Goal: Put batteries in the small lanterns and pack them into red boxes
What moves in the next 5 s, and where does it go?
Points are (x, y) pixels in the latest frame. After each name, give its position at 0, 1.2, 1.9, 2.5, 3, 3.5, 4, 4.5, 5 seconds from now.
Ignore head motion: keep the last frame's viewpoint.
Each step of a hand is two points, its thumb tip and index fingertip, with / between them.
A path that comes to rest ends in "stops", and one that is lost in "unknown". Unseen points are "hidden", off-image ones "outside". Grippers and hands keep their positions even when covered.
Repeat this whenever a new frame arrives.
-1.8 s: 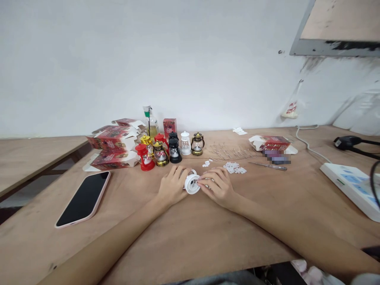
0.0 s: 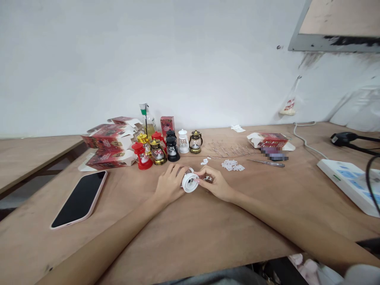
white plastic battery cover: hidden hidden (208, 171) (207, 167) (200, 176) (193, 187) (194, 184) stops
left hand: (188, 181)/(188, 170) (187, 181)/(188, 170) (186, 181)/(187, 170) (187, 181)/(187, 169) (188, 179)/(186, 168) (193, 184)/(190, 171) stops
right hand: (196, 180)/(195, 179) (222, 160)/(220, 159) (208, 170)/(205, 170) (207, 169)/(206, 169) (202, 185)/(197, 185) (200, 191)/(188, 188) (201, 187)/(194, 190) (198, 187)/(196, 191) (200, 185)/(201, 193)

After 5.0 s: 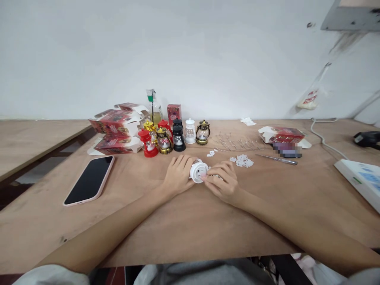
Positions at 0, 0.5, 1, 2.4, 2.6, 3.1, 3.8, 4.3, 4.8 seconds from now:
right hand: (206, 176)/(207, 183) (205, 177)/(207, 183) (203, 175)/(205, 171) (204, 180)/(210, 188) (205, 181)/(208, 187) (205, 180)/(209, 186) (204, 177)/(205, 182) (205, 177)/(204, 179) (208, 173)/(206, 177)

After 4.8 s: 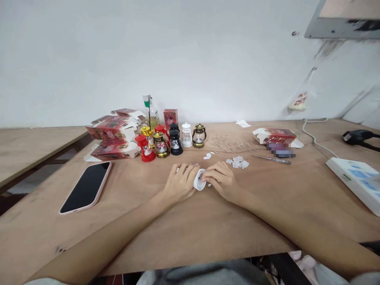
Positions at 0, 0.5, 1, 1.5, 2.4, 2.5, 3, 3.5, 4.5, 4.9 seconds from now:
right hand: (204, 177)/(202, 180) (195, 189)/(201, 178) (195, 186)/(202, 175) (195, 185)/(201, 175) (210, 161)/(210, 160) (211, 159)/(211, 157) (210, 162)/(209, 159) (208, 160)/(208, 158) (215, 155)/(211, 156) (209, 165)/(211, 165)

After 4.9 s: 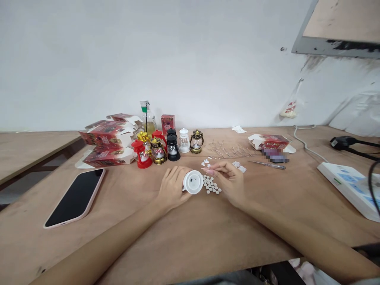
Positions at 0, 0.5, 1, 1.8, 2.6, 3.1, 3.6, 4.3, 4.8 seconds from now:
tiny white plastic switch cap: (204, 169) (198, 182) (200, 183) (199, 185) (198, 187) (208, 193) (218, 199) (202, 181) (204, 183)
right hand: (209, 172)/(210, 172) (200, 183)/(199, 185) (200, 183)/(204, 187) (201, 183)/(204, 186) (199, 185)/(202, 188) (217, 207)/(216, 197) (215, 206)/(220, 198) (206, 182)/(202, 185) (207, 184)/(206, 184)

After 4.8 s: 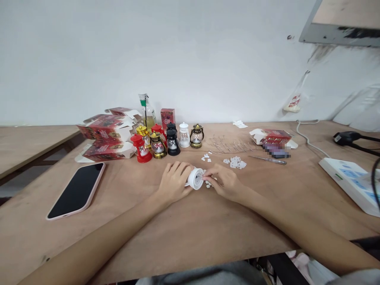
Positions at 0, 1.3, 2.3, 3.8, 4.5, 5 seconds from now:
white mini lantern: (195, 178) (195, 181) (195, 181) (186, 172) (180, 163) (183, 166)
left hand: (195, 181)/(193, 171) (196, 182)/(195, 173) (196, 181)/(196, 171) (182, 175)/(187, 165) (176, 160)/(177, 158) (177, 163)/(181, 161)
right hand: (206, 177)/(205, 178) (208, 180)/(204, 185) (201, 181)/(199, 175) (221, 133)/(221, 130) (213, 159)/(212, 157) (210, 163)/(210, 162)

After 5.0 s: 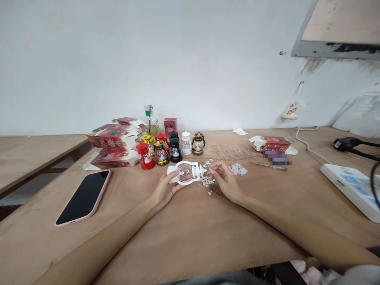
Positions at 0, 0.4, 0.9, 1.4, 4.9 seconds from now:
white mini lantern: (186, 173) (187, 175) (191, 179) (192, 180) (188, 170)
thin wire lantern handle: (206, 166) (207, 168) (210, 173) (211, 174) hidden
left hand: (180, 170)/(183, 168) (182, 172)/(185, 169) (186, 178)/(184, 172) (190, 182)/(186, 175) (123, 136)/(125, 130)

